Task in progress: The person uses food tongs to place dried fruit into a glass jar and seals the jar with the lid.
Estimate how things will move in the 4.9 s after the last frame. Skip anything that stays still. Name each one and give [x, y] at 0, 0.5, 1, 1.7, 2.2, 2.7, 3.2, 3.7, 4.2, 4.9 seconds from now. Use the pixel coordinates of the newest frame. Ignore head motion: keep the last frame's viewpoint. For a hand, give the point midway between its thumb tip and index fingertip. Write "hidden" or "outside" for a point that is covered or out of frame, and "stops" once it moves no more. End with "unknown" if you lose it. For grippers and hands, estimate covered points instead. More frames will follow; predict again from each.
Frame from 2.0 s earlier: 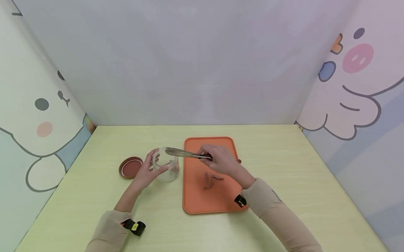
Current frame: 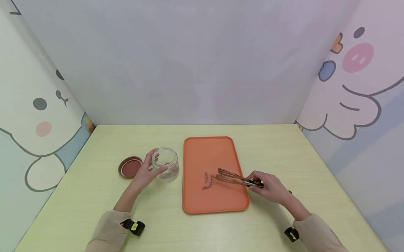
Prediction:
metal food tongs: [249, 183] [249, 183] [250, 184] [250, 178] [248, 169] [236, 158] [221, 156] [209, 155] [201, 156] [200, 157]
dried fruit strip: [217, 177] [216, 177] [216, 177] [217, 168] [214, 157] [202, 149] [184, 148] [173, 149] [165, 151] hidden
right hand: [250, 187] [249, 188] [250, 189] [250, 183] [248, 173] [238, 164] [222, 161] [210, 160] [201, 160] [201, 161]

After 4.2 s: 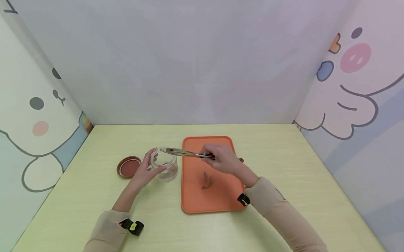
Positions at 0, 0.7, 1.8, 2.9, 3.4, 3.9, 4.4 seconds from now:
metal food tongs: [200, 155] [200, 157] [229, 166] [233, 179] [230, 179] [231, 176] [230, 164]
short dried fruit strip: [205, 176] [205, 176] [205, 176] [205, 176] [206, 176] [206, 173] [207, 160]
right hand: [201, 160] [200, 161] [228, 170] [233, 182] [229, 183] [230, 180] [230, 168]

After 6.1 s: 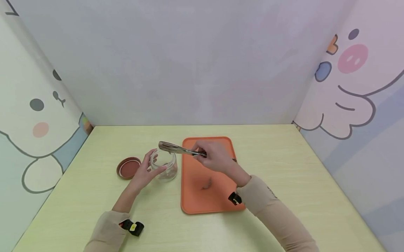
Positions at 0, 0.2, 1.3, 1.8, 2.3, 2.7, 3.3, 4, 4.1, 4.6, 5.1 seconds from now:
metal food tongs: [193, 153] [189, 155] [224, 160] [233, 174] [234, 184] [233, 184] [234, 183] [238, 167] [236, 165] [226, 154] [208, 155]
curved dried fruit strip: [208, 186] [208, 186] [208, 186] [208, 186] [208, 186] [210, 184] [211, 182] [214, 163] [212, 160] [201, 148] [183, 151]
right hand: [193, 156] [190, 158] [224, 165] [234, 179] [235, 189] [235, 188] [236, 188] [239, 174] [238, 171] [227, 158] [210, 160]

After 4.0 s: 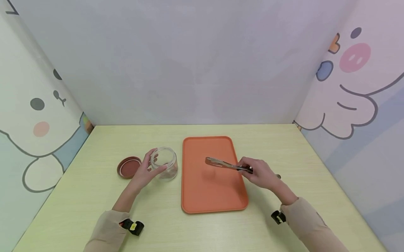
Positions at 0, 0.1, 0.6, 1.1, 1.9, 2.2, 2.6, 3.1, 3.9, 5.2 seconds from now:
metal food tongs: [238, 167] [237, 164] [227, 153] [209, 155] [190, 155] [192, 155] [202, 151] [222, 151] [246, 157] [260, 170]
curved dried fruit strip: [214, 163] [213, 160] [202, 148] [183, 151] [165, 153] [164, 163] stops
right hand: [239, 173] [239, 170] [227, 158] [210, 159] [191, 160] [193, 159] [202, 156] [220, 154] [244, 157] [259, 167]

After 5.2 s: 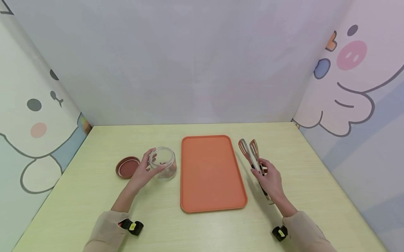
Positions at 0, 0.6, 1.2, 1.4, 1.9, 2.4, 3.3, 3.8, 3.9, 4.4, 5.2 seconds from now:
right hand: [257, 166] [261, 167] [262, 170] [262, 171] [262, 167] [258, 159] [221, 167] [204, 165] [201, 163] [189, 160] [177, 162]

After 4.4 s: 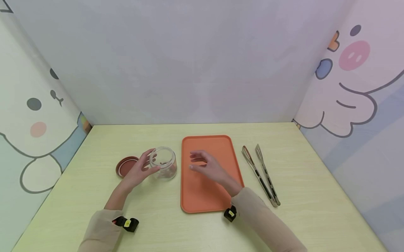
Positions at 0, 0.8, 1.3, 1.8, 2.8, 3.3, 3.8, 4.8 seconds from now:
right hand: [189, 161] [177, 163] [172, 162] [172, 162] [167, 164] stops

